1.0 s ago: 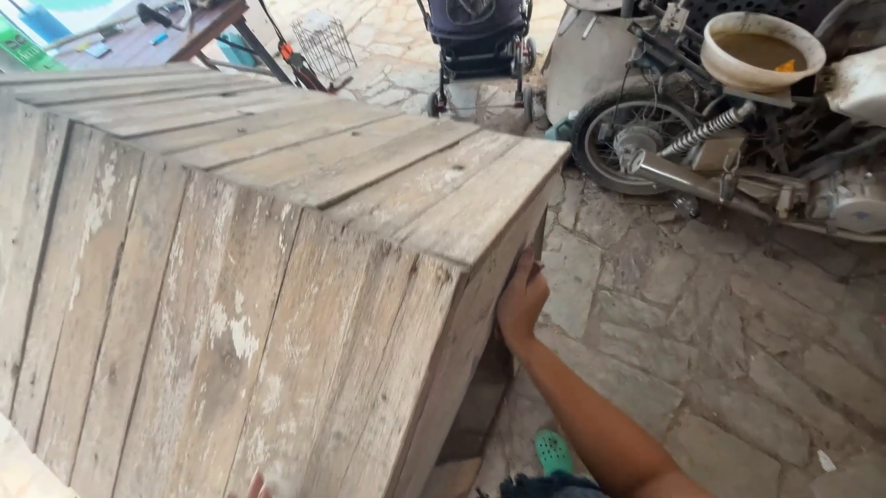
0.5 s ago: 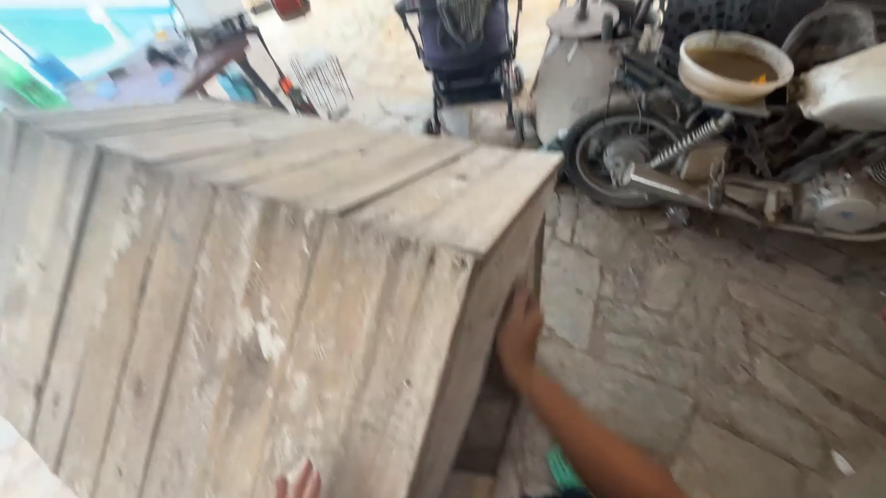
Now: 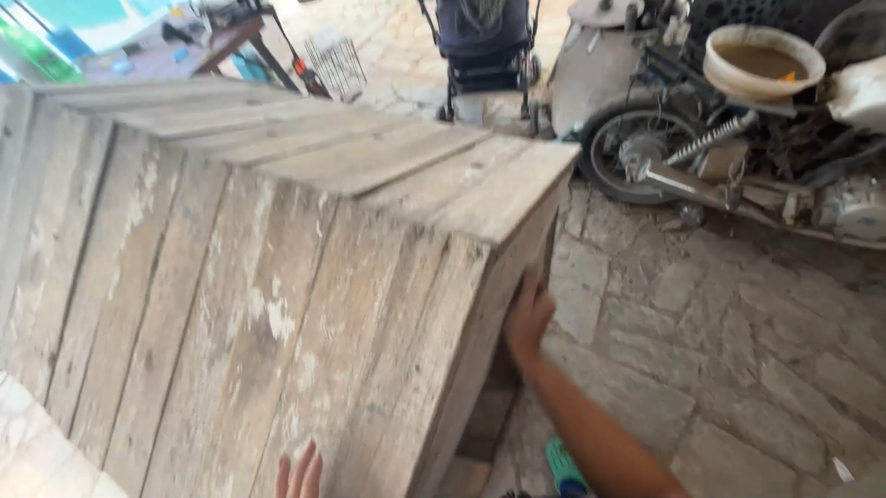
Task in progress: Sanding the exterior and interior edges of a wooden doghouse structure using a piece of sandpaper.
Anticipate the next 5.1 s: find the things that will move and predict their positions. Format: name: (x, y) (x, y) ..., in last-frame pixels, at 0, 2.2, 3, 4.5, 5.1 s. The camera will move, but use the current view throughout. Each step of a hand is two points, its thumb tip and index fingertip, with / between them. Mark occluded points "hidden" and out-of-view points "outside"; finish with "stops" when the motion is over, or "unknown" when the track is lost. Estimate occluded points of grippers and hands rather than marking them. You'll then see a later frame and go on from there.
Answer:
dark red sandpaper sheet: (537, 292) (542, 272) (533, 306) (554, 221) (579, 337)
right hand: (532, 271)/(523, 302) (540, 252)/(523, 277) (526, 279)/(514, 293) (555, 204)/(540, 223) (578, 282)/(567, 300)

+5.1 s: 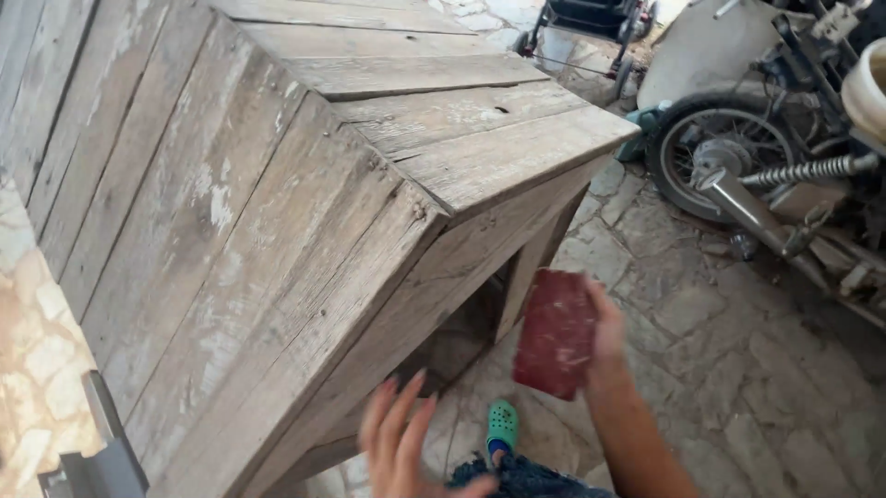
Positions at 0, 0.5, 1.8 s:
dark red sandpaper sheet: (555, 333) (535, 426) (666, 377)
left hand: (465, 484)/(425, 405) (486, 463)/(488, 437) (624, 387)/(630, 388)
right hand: (579, 279)/(559, 292) (528, 360)/(517, 376) (668, 313)/(670, 327)

